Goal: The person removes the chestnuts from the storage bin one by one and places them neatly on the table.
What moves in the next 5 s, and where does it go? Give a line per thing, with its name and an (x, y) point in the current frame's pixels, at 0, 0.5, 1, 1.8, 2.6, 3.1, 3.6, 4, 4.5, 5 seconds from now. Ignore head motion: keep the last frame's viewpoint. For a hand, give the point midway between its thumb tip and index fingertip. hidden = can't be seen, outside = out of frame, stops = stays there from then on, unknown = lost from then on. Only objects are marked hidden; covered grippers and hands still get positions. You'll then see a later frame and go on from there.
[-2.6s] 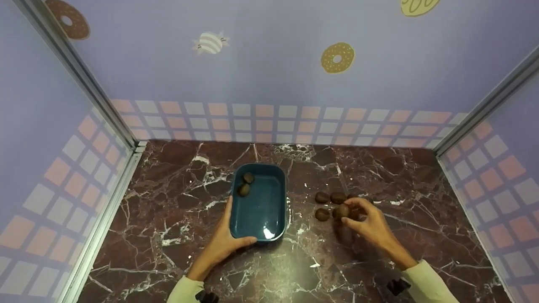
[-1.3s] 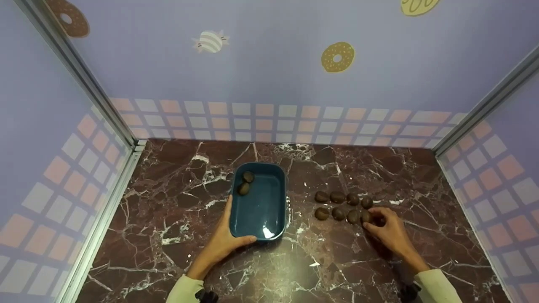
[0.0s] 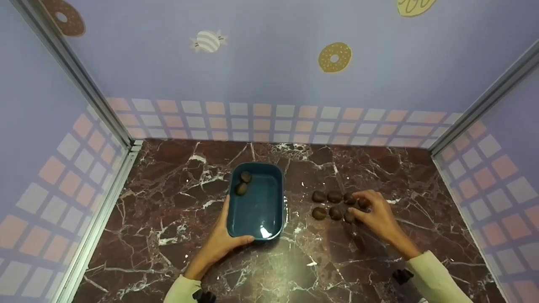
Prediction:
brown chestnut: (241, 189) (241, 189) (241, 189) (241, 189) (241, 189) (241, 189) (241, 191) (240, 197) (248, 195) (260, 203)
right hand: (347, 200) (319, 194) (303, 191) (276, 188) (248, 188) (240, 190) (238, 190) (237, 197) (244, 194) (256, 202)

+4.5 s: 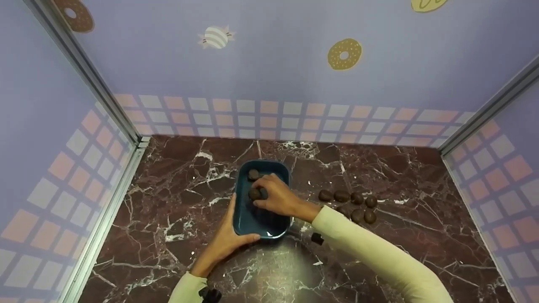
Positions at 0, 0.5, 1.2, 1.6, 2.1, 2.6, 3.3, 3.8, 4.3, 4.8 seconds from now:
brown chestnut: (254, 194) (266, 201) (285, 207) (298, 211) (321, 217) (332, 224) (337, 229) stops
right hand: (250, 192) (262, 200) (280, 206) (292, 209) (314, 215) (326, 222) (331, 227) (330, 219) (305, 208) (287, 196)

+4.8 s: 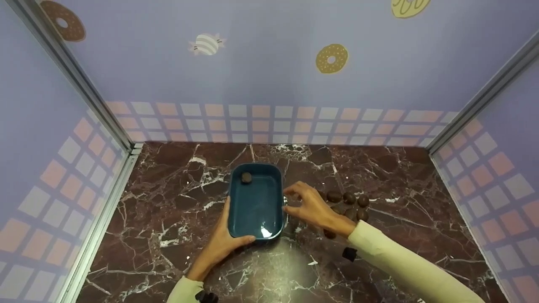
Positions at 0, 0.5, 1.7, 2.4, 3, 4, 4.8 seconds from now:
brown chestnut: (246, 178) (246, 178) (246, 178) (245, 179) (242, 187) (255, 200) (282, 210)
right hand: (280, 197) (266, 186) (248, 176) (241, 180) (236, 187) (252, 198) (279, 208)

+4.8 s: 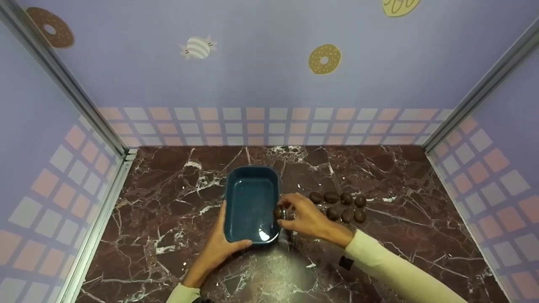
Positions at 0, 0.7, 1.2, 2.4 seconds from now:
brown chestnut: (279, 213) (324, 219) (340, 225) (347, 232)
right hand: (276, 211) (319, 218) (336, 222) (343, 229)

